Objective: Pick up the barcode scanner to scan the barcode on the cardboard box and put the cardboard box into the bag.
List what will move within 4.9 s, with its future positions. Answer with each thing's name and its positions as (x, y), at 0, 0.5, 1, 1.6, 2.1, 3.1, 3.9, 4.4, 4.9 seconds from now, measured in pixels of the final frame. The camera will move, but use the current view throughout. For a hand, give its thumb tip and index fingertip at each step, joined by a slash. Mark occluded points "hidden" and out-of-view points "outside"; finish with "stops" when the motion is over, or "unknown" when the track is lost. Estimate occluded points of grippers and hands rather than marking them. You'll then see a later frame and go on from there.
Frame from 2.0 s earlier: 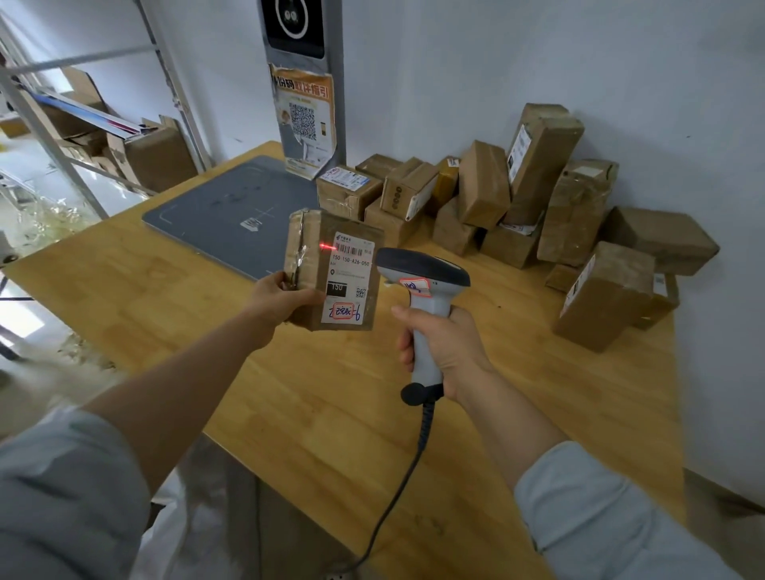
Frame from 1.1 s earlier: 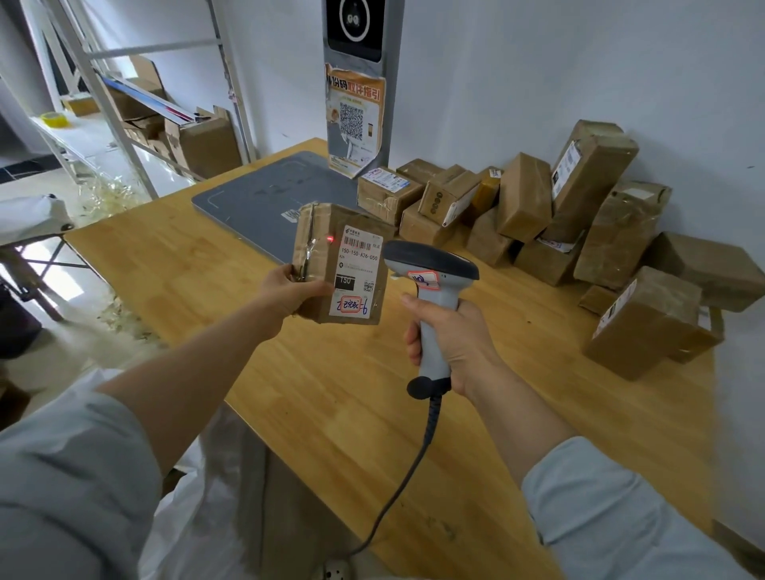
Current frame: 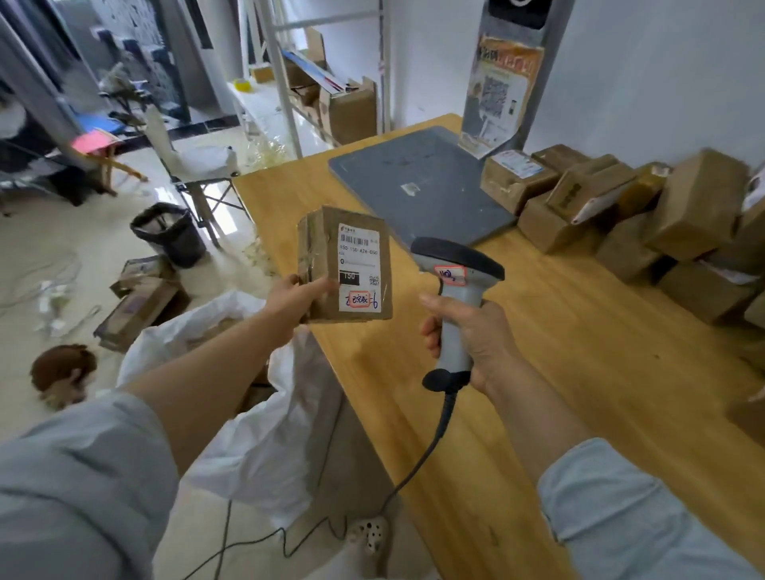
gray and black barcode scanner: (457, 305) (320, 325) (227, 302) (155, 320) (141, 351) (261, 320) (249, 318) (254, 335) (227, 313)
small taped cardboard box with white label: (345, 264) (147, 346) (144, 332) (142, 391) stops
white woven bag: (239, 401) (239, 401) (239, 401) (251, 396) (240, 398) (226, 412) (211, 402) (212, 403) (190, 412)
left hand: (335, 283)/(320, 282) (160, 348)/(138, 359) (158, 346)/(111, 334) (95, 375)/(93, 385) (67, 398)/(66, 399) (103, 379)/(101, 399) (66, 415)/(49, 426) (95, 453)/(88, 464) (26, 479)/(30, 488)
right hand: (419, 297)/(426, 310) (293, 338)/(296, 333) (204, 318)/(216, 310) (143, 335)/(145, 324) (125, 363)/(135, 355) (252, 332)/(262, 325) (242, 330)/(253, 320) (243, 348)/(260, 338) (231, 325)/(231, 321)

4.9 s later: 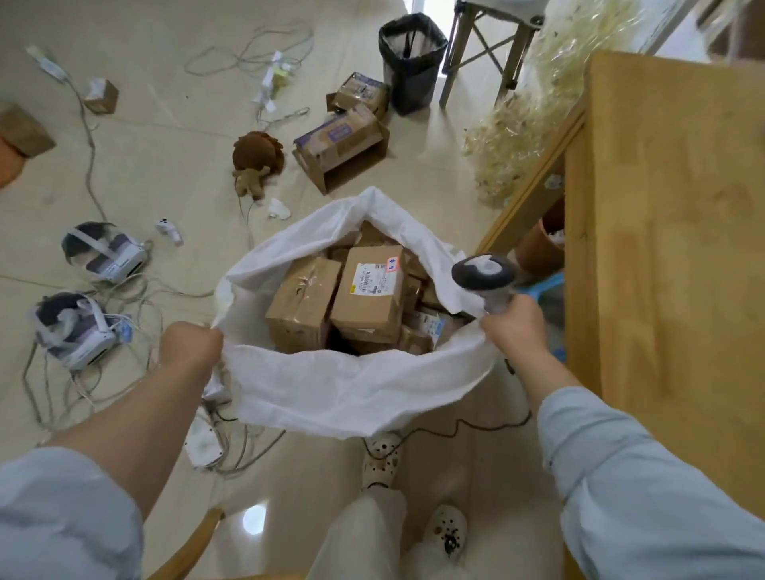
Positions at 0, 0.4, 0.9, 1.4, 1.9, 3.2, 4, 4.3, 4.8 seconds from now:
gray and black barcode scanner: (493, 297) (494, 295) (518, 290) (527, 294) (531, 330) hidden hidden hidden hidden
white woven bag: (356, 317) (349, 313) (350, 295) (363, 290) (360, 302) hidden hidden hidden hidden
cardboard box with white and yellow label: (371, 292) (371, 292) (387, 278) (388, 272) (388, 272) hidden hidden hidden hidden
left hand: (216, 337)/(215, 347) (287, 299)/(286, 280) (401, 309)/(404, 279) (411, 328)/(426, 310) (427, 308)/(430, 269) unknown
right hand: (488, 318)/(490, 310) (481, 316)/(487, 306) (494, 306)/(504, 296) (502, 307)/(516, 299) (498, 312)/(509, 324) unknown

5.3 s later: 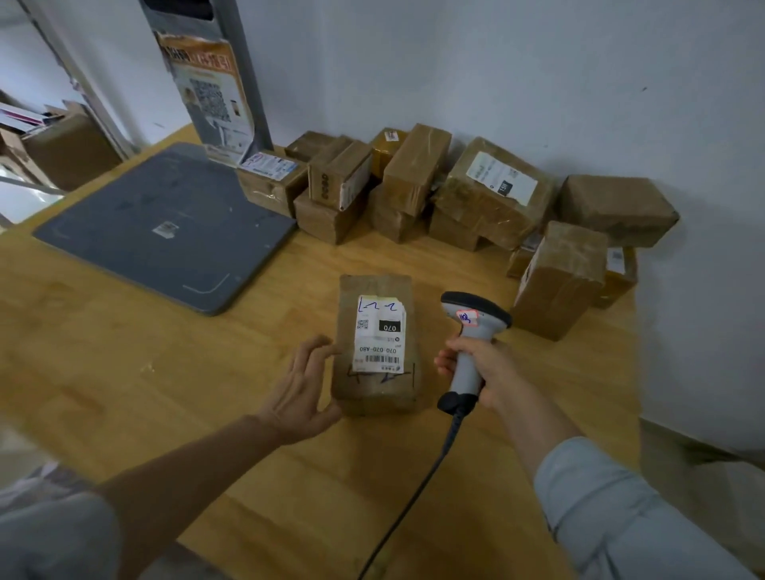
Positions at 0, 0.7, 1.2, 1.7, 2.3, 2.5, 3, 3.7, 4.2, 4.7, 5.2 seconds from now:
gray and black barcode scanner: (470, 347) (460, 361) (438, 364) (371, 382) (378, 352) (379, 342) (345, 344) (333, 344) (313, 353) (140, 472) outside
long cardboard box marked 2-2-7: (377, 343) (373, 344) (301, 354) (285, 421) (294, 390) (298, 376) (252, 313) (236, 313) (205, 329) outside outside
left hand: (344, 400)/(337, 346) (350, 342)/(419, 332) (299, 377)/(299, 289) (293, 383)/(268, 392) (262, 382)/(264, 353) (265, 383)/(252, 344) (241, 325)/(228, 308) (226, 324)/(205, 305) (195, 337)/(168, 322) outside outside
right hand: (439, 347)/(444, 348) (436, 363)/(442, 360) (411, 358)/(414, 362) (340, 381)/(345, 380) (348, 356)/(352, 343) (349, 343)/(355, 332) (313, 353)/(323, 362) (300, 361)/(310, 360) (275, 366)/(286, 366) (99, 508)/(107, 504) outside

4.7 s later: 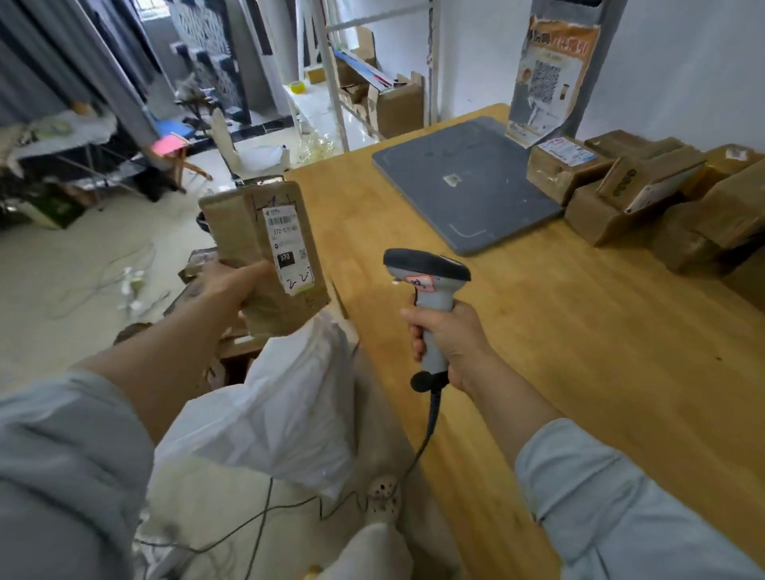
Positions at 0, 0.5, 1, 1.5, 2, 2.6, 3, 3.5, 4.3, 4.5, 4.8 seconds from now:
gray and black barcode scanner: (432, 309) (313, 314) (300, 328) (294, 332) (312, 290) (306, 284) (384, 253) (724, 296) outside outside outside
long cardboard box marked 2-2-7: (267, 257) (184, 306) (203, 324) (200, 319) (226, 331) (238, 344) hidden hidden hidden hidden hidden
cardboard box marked 2-2-10: outside outside outside outside outside outside outside outside outside outside (674, 372)
white woven bag: (269, 401) (269, 401) (231, 385) (214, 366) (195, 317) (308, 279) stops
left hand: (276, 265)/(251, 264) (206, 309)/(178, 320) (216, 337)/(193, 338) (212, 333)/(190, 331) (223, 350)/(210, 339) (242, 320)/(249, 304) (334, 249)/(340, 223) (604, 263)/(611, 227) outside outside (655, 390)/(666, 305)
right hand: (402, 315)/(409, 314) (288, 320)/(296, 320) (282, 334)/(287, 333) (275, 337)/(282, 337) (288, 293)/(305, 294) (286, 288)/(298, 286) (365, 245)/(367, 255) (679, 279)/(691, 286) outside outside outside

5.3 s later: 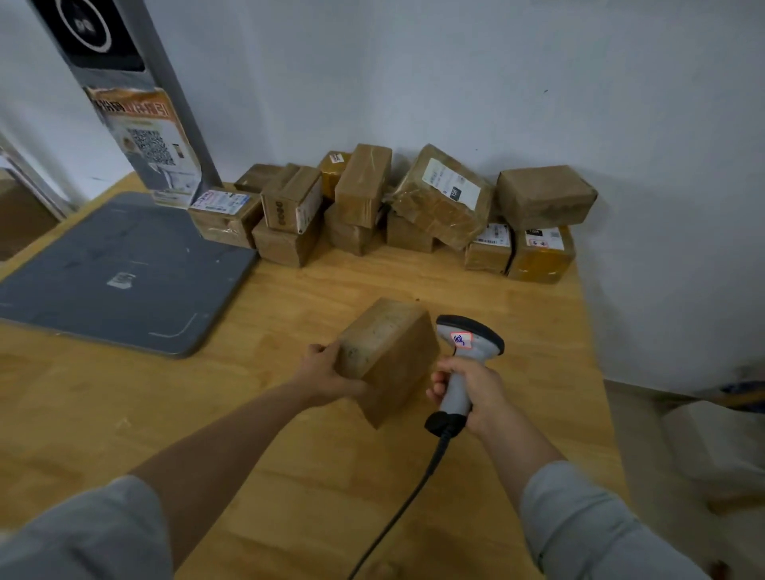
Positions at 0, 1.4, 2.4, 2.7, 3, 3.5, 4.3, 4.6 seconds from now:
gray and black barcode scanner: (461, 368) (344, 367) (308, 382) (282, 397) (262, 382) (214, 365) (178, 371) (161, 375)
cardboard box marked 2-2-10: (385, 360) (217, 371) (194, 425) (174, 425) (131, 388) (77, 375) (32, 393) (10, 405)
left hand: (375, 390)/(341, 347) (229, 350)/(229, 343) (193, 432)/(188, 438) (208, 421)/(202, 410) (175, 420)/(137, 391) (135, 409)/(80, 389) (108, 421)/(48, 403) (95, 431)/(34, 416)
right hand: (433, 370)/(434, 374) (313, 372)/(321, 376) (278, 396)/(288, 382) (251, 415)/(262, 400) (223, 397)/(240, 383) (180, 375)/(190, 384) (137, 381)/(151, 390) (122, 385)/(134, 394)

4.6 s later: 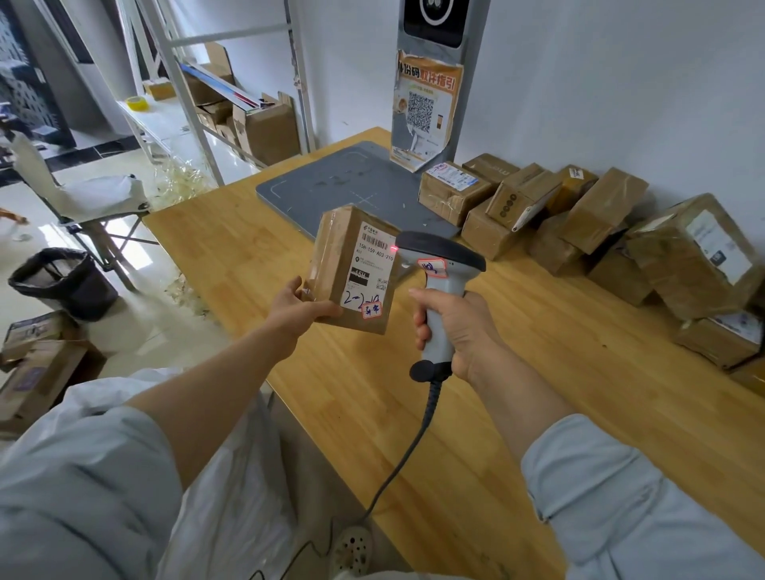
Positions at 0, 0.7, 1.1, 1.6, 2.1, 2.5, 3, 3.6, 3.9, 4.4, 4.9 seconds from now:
gray and black barcode scanner: (439, 298) (257, 345) (224, 362) (240, 353) (424, 311) (624, 299) (655, 289) (615, 342) (591, 368) (582, 368) (544, 350)
cardboard box marked 2-2-10: (355, 269) (40, 385) (32, 455) (59, 411) (104, 387) hidden hidden hidden hidden hidden hidden
narrow cardboard box with yellow sticker: (604, 209) (604, 209) (604, 209) (604, 209) (604, 209) (604, 209) (600, 205) (516, 313) (493, 326) (479, 301) (431, 299)
left hand: (339, 314)/(299, 282) (79, 398)/(30, 424) (87, 454)/(37, 476) (122, 396)/(120, 400) (356, 294)/(347, 266) (544, 266)/(524, 235) (617, 224)/(570, 188) (491, 312)/(487, 324) (498, 336)/(452, 296) (470, 312)/(458, 318) (457, 246)/(422, 244)
right hand: (408, 291)/(416, 302) (226, 353)/(239, 359) (196, 373)/(206, 377) (214, 363)/(223, 365) (400, 299)/(401, 313) (602, 278)/(603, 289) (637, 273)/(638, 279) (593, 322)/(594, 332) (567, 347)/(569, 357) (549, 351)/(558, 363) (512, 350)/(520, 355)

